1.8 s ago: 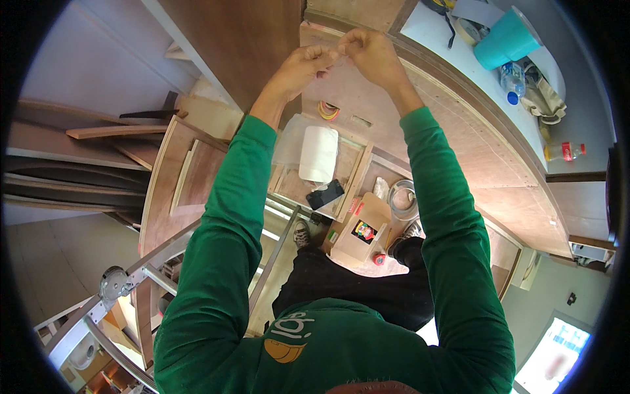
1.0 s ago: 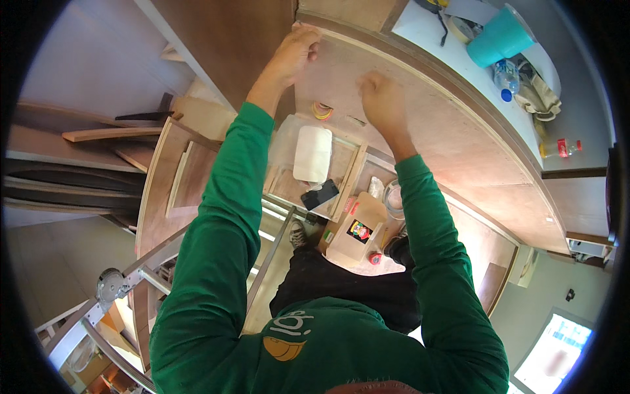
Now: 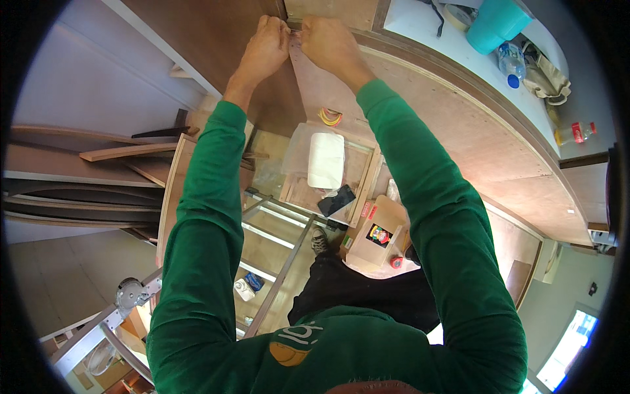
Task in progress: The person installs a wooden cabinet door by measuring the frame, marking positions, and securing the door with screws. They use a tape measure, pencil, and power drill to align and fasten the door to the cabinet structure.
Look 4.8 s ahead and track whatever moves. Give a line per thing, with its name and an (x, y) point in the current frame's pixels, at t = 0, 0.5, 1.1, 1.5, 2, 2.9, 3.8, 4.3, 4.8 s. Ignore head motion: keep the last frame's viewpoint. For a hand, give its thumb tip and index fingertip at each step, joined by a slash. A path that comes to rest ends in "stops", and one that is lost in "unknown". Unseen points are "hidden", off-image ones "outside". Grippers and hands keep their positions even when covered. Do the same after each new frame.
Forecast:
thin nylon string: (295, 33) (296, 33) (300, 32) (299, 32) (305, 34) (314, 33) (309, 36) (290, 35) (298, 36)
left hand: (288, 29)/(282, 27) (289, 34)/(285, 33) (295, 35)/(291, 32) (292, 34)/(290, 32) (292, 36)/(290, 31) (302, 36)/(289, 36) (303, 40)/(299, 42) (288, 41)/(289, 37) (296, 42)/(300, 41)
right hand: (305, 30)/(309, 33) (301, 33)/(307, 34) (307, 30)/(311, 32) (304, 30)/(307, 32) (326, 31)/(333, 34) (335, 29)/(334, 31) (324, 27)/(324, 25) (301, 41)/(308, 33) (302, 40)/(306, 34)

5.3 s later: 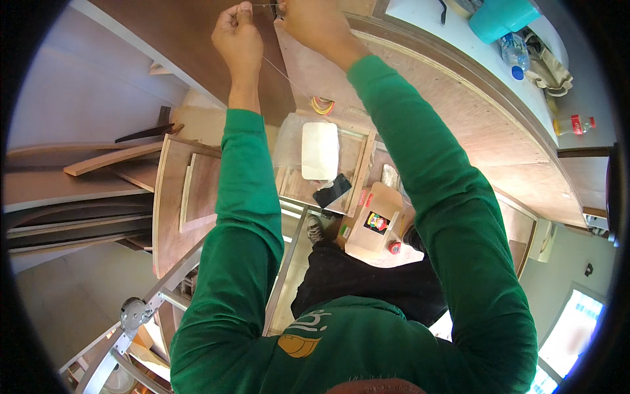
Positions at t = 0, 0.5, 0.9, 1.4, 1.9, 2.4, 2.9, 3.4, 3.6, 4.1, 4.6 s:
thin nylon string: (264, 6) (263, 37) (283, 24) (313, 24) (319, 25) (342, 33) (332, 33) (337, 33) (339, 29) (331, 23) (368, 40)
left hand: (248, 6)/(248, 9) (241, 42)/(238, 40) (278, 29)/(292, 29) (300, 32)/(308, 34) (312, 25)/(317, 24) (331, 36)/(332, 34) (322, 35)/(331, 35) (331, 36)/(334, 37) (334, 33)/(339, 36) (324, 22)/(329, 29) (328, 17)/(330, 22)
right hand: (287, 8)/(289, 4) (309, 37)/(307, 33) (305, 32)/(296, 22) (333, 20)/(331, 17) (330, 25)/(328, 23) (344, 33)/(345, 31) (340, 31)/(341, 29) (340, 31)/(344, 29) (347, 25)/(345, 27) (348, 22)/(355, 5) (391, 60)/(393, 59)

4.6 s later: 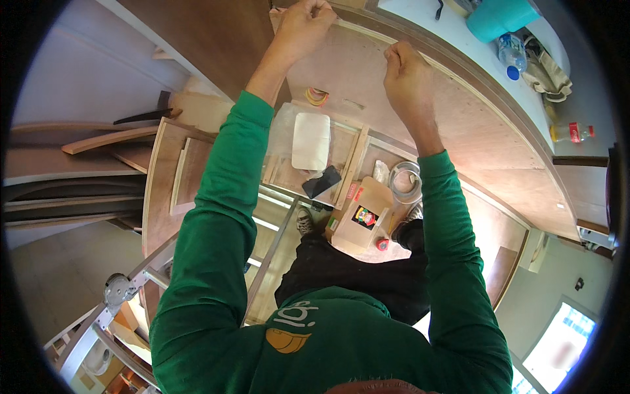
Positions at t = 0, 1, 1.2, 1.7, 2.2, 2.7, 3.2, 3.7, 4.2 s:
thin nylon string: (362, 33) (304, 9) (305, 10) (310, 13) (314, 16) (313, 11) (315, 13) (334, 18) (302, 12)
left hand: (325, 9)/(327, 14) (300, 14)/(303, 18) (309, 10)/(319, 9) (289, 8)/(296, 11) (302, 21)/(295, 22) (295, 11)/(309, 16) (305, 10)/(312, 13) (307, 17)/(310, 21) (281, 9)/(285, 14)
right hand: (383, 52)/(386, 52) (311, 4)/(314, 5) (320, 15)/(323, 12) (300, 21)/(304, 19) (329, 24)/(326, 20) (330, 12)/(329, 11) (325, 13)/(327, 10) (365, 24)/(371, 22) (324, 13)/(330, 12)

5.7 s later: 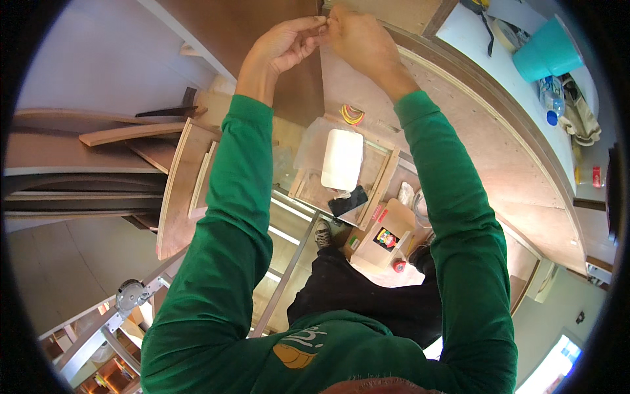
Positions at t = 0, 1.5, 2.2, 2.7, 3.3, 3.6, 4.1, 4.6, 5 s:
thin nylon string: (328, 22) (365, 42) (384, 33) (385, 44) (381, 56) (379, 56) (378, 53) (374, 52) (373, 47)
left hand: (316, 17)/(326, 20) (344, 60)/(355, 57) (358, 56)/(364, 52) (376, 49)/(382, 47) (371, 57)/(376, 59) (371, 62)/(374, 64) (363, 51)/(375, 57) (363, 54)/(376, 55) (361, 48)/(373, 51)
right hand: (331, 23)/(341, 21) (375, 37)/(374, 36) (400, 25)/(401, 25) (390, 52)/(388, 53) (387, 61)/(387, 53) (384, 53)/(382, 47) (385, 53)/(389, 51) (382, 51)/(382, 46) (380, 47)/(381, 40)

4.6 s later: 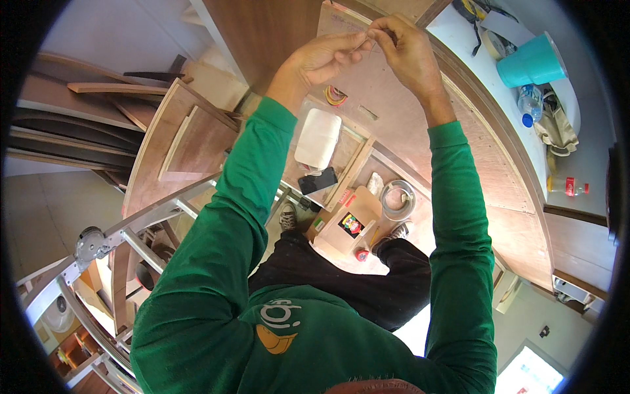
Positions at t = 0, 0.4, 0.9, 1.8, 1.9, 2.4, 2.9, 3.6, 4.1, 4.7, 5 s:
thin nylon string: (368, 33) (368, 28) (372, 34) (358, 21) (360, 21) (362, 20) (338, 3) outside outside stops
left hand: (358, 33)/(369, 38) (357, 27)/(367, 33) (365, 32)/(371, 35) (355, 11)/(354, 17) (355, 9)/(353, 15) (349, 15)/(343, 13) (336, 4)/outside outside outside outside/(324, 1) (330, 3)/outside
right hand: (375, 31)/(377, 29) (375, 28)/(377, 23) (380, 28)/(383, 30) (366, 30)/(367, 32) (367, 27)/(358, 31) (387, 29)/(393, 17) (351, 3)/(356, 10) outside/(344, 0) outside/(346, 1) outside/(350, 3) (354, 5)/(358, 10)

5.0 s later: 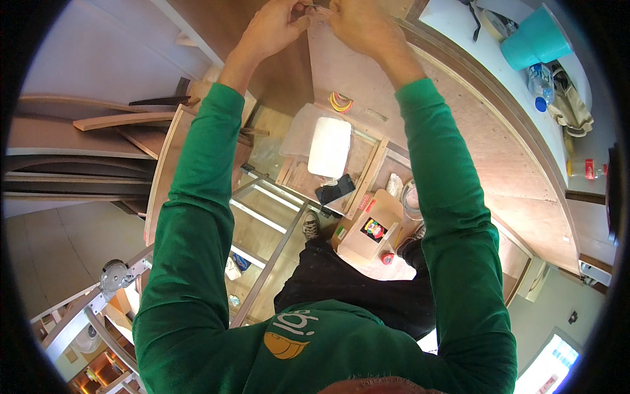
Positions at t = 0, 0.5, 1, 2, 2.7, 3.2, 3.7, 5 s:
thin nylon string: (317, 9) (306, 32) (298, 50) hidden hidden hidden hidden hidden
left hand: (311, 9)/(308, 2) (318, 6)/(312, 2) outside outside (303, 71)/(296, 63) (411, 223)/(415, 207) (359, 270)/(365, 263) (339, 285)/(335, 273)
right hand: (335, 7)/(343, 11) (442, 156)/(452, 142) (451, 250)/(460, 246) (403, 373)/(404, 371) (295, 353)/(290, 352) (293, 360)/(290, 358) (290, 373)/(287, 370) (277, 352)/(274, 348)

